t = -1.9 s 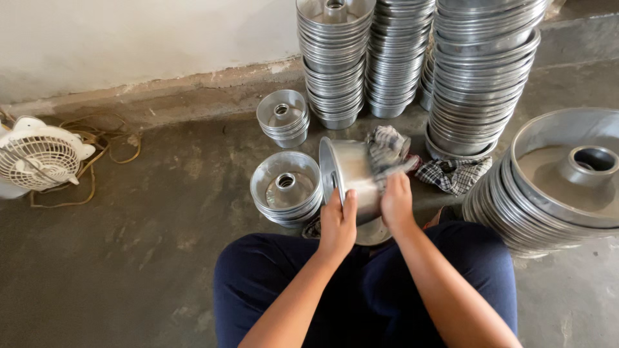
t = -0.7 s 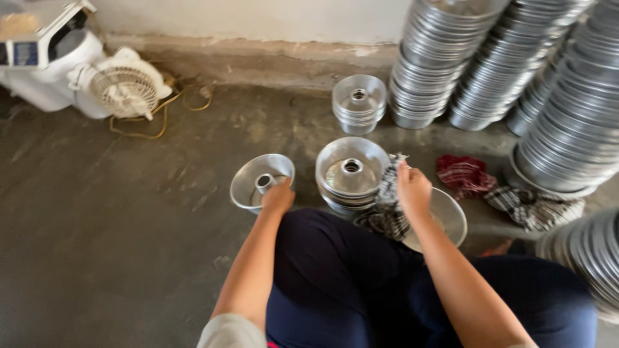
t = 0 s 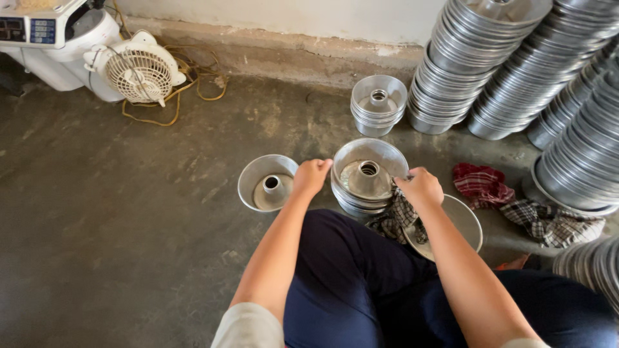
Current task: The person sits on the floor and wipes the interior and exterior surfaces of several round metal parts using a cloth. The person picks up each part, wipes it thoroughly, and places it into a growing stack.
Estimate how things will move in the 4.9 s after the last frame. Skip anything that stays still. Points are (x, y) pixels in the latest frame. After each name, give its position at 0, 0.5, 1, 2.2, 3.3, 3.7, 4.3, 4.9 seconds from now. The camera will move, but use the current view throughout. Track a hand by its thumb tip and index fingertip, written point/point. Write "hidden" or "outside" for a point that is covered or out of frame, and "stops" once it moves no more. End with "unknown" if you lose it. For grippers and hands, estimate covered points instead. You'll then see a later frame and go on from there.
aluminium tube cake pan: (369, 171) (373, 168) (413, 145) (585, 184) (472, 188) (464, 183) (477, 178) (481, 183)
black and white checked cloth: (406, 211) (409, 210) (427, 193) (530, 210) (433, 191) (434, 191) (419, 190) (452, 177)
left hand: (330, 162)/(324, 165) (341, 171)/(333, 169) (363, 154)/(352, 135) (455, 200)/(443, 149) (423, 198)/(409, 162) (406, 188)/(392, 159) (411, 188)/(398, 160) (416, 194)/(407, 156)
right hand: (395, 179)/(415, 171) (400, 178)/(413, 181) (433, 165)/(430, 166) (593, 180)/(561, 184) (425, 180)/(430, 166) (442, 161)/(430, 162) (425, 162)/(405, 162) (419, 211)/(430, 207)

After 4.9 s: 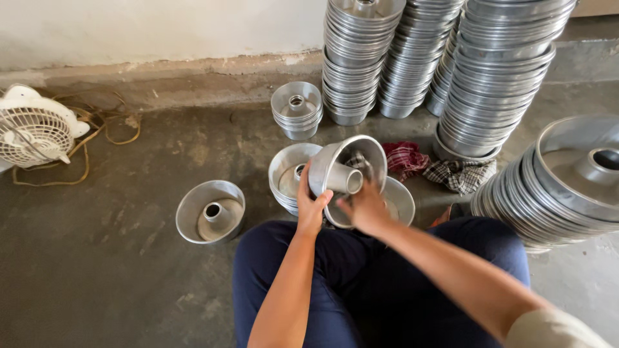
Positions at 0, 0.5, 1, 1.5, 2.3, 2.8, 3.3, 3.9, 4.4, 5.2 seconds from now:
aluminium tube cake pan: (348, 176) (348, 170) (358, 184) (374, 179) (383, 198) (382, 194) (363, 149) (402, 182) (368, 170) (183, 201)
black and white checked cloth: (359, 166) (358, 158) (385, 203) (357, 164) (419, 138) (438, 160) (393, 192) (415, 141) (383, 166) (334, 204)
left hand: (329, 191)/(314, 158) (339, 187)/(315, 156) (355, 207)/(330, 164) (343, 193)/(325, 164) (331, 178)/(344, 179) (327, 178)/(343, 176) (338, 162)/(339, 148) (397, 197)/(395, 194) (379, 190)/(369, 177) (219, 210)/(214, 199)
right hand: (340, 204)/(348, 198) (369, 160)/(365, 166) (367, 166)/(358, 169) (343, 168)/(334, 176) (400, 149)/(404, 142) (452, 180)/(440, 189) (374, 211)/(371, 199) (425, 150)/(403, 144) (414, 166)/(378, 163) (344, 173)/(334, 177)

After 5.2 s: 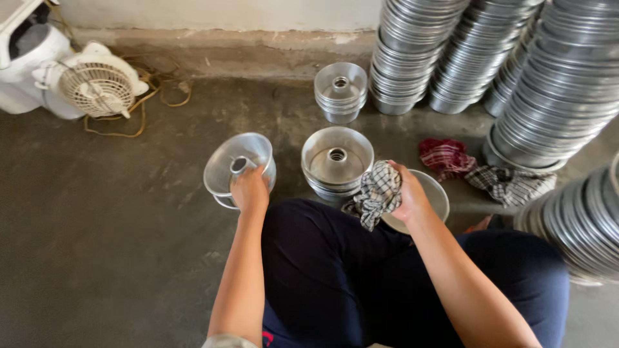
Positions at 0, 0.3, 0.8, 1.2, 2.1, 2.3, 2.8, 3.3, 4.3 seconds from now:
aluminium tube cake pan: (238, 165) (241, 177) (250, 176) stops
aluminium tube cake pan: (338, 157) (338, 157) (338, 155) (339, 153) (343, 127) (358, 127) (371, 135) (400, 163) (380, 151)
black and white checked cloth: (378, 192) (371, 181) (398, 181) (380, 183) (420, 174) (435, 180) (434, 184) (402, 149) (369, 198)
left hand: (267, 179)/(264, 169) (266, 191)/(256, 178) (306, 156)/(305, 155) (309, 161)/(302, 156) (342, 156)/(318, 122) (354, 166)/(330, 119) (357, 176)/(345, 126) (364, 167)/(358, 149) (363, 165)/(340, 145)
right hand: (393, 163)/(383, 165) (372, 159)/(391, 150) (365, 168)/(378, 155) (369, 164)/(375, 164) (432, 142)/(427, 151) (451, 150)/(445, 157) (453, 156)/(446, 162) (374, 177)/(367, 165) (378, 175)/(375, 175)

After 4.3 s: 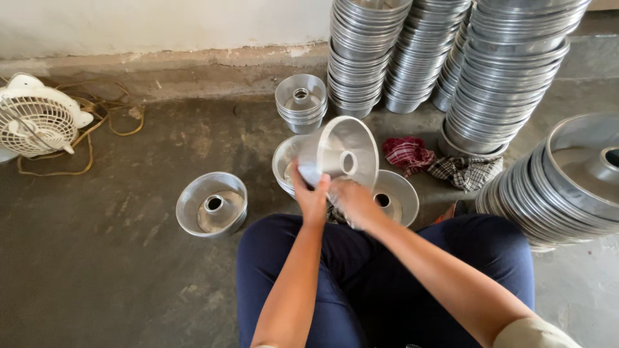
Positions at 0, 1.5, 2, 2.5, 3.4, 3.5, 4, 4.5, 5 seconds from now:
aluminium tube cake pan: (340, 160) (375, 142) (370, 147) (368, 178) (360, 179) (369, 187) (355, 181) (358, 179) (368, 174)
black and white checked cloth: (337, 206) (391, 172) (391, 174) (380, 139) hidden hidden hidden hidden hidden
black and white checked cloth: hidden (305, 165) (315, 186) (347, 195) (309, 188) (342, 195) (331, 197) (333, 194) (324, 189)
left hand: (327, 175)/(300, 157) (272, 165)/(294, 153) (294, 167)/(315, 158) (353, 197)/(355, 187) (327, 187)/(334, 182) (348, 197)/(351, 188) (339, 194)/(343, 188) (342, 196)/(345, 191) (315, 182)/(324, 182)
right hand: (342, 182)/(339, 182) (376, 185)/(383, 159) (373, 188)/(379, 164) (359, 139)/(356, 146) (338, 207)/(349, 202) (374, 150)/(365, 168) (364, 176)/(365, 186) (359, 173)/(362, 184) (379, 186)/(375, 174)

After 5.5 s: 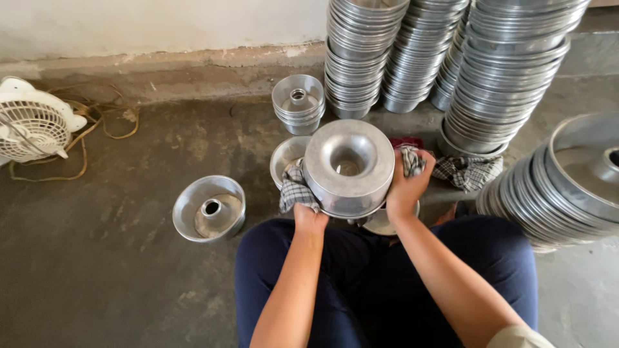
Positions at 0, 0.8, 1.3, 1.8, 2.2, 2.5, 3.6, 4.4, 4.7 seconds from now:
aluminium tube cake pan: (348, 168) (332, 172) (356, 178) (373, 149) (229, 153) (198, 194) (197, 205) stops
aluminium tube cake pan: (290, 160) (290, 160) (290, 160) (290, 160) (290, 160) (290, 160) (285, 165) (300, 143) (340, 143)
black and white checked cloth: (411, 159) (360, 162) (390, 183) (420, 160) (277, 169) (241, 209) (337, 177) (351, 172) (395, 147)
black and white checked cloth: (297, 189) (305, 192) (330, 193) (317, 200) (316, 208) (322, 196) (250, 189) (270, 170) (291, 186)
left hand: (297, 170)/(316, 157) (326, 203)/(331, 189) (350, 199)/(349, 181) (339, 191)/(337, 188) (340, 205)/(339, 204) (339, 211)/(339, 210) (261, 167)/(256, 168) (269, 155)/(260, 163) (273, 159)/(280, 163)
right hand: (397, 153)/(412, 152) (361, 169)/(355, 169) (370, 158)/(387, 162) (404, 151)/(416, 134) (269, 155)/(277, 138) (224, 187)/(236, 173) (320, 170)/(330, 160) (341, 151)/(345, 139) (385, 150)/(390, 143)

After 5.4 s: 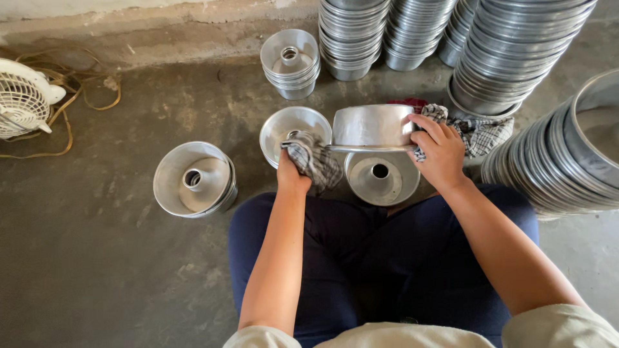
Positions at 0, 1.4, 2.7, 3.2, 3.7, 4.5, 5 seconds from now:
aluminium tube cake pan: (375, 130) (377, 152) (358, 135) (384, 152) (382, 151) (364, 149) (358, 150)
black and white checked cloth: (430, 124) (377, 135) (378, 152) hidden hidden (354, 184) hidden
black and white checked cloth: (313, 159) (334, 163) (317, 148) (340, 158) (348, 156) (310, 146) (320, 163)
left hand: (285, 147)/(299, 138) (338, 156)/(347, 149) (327, 153)/(333, 146) (348, 163)/(351, 156) (365, 169)/(365, 158) (318, 147)/(334, 143) (324, 151)/(334, 147)
right hand: (408, 150)/(415, 144) (366, 178)/(357, 167) (383, 126)/(368, 136) (362, 128)/(356, 129) (377, 119)/(367, 127) (339, 198)/(337, 175) (342, 185)/(346, 164)

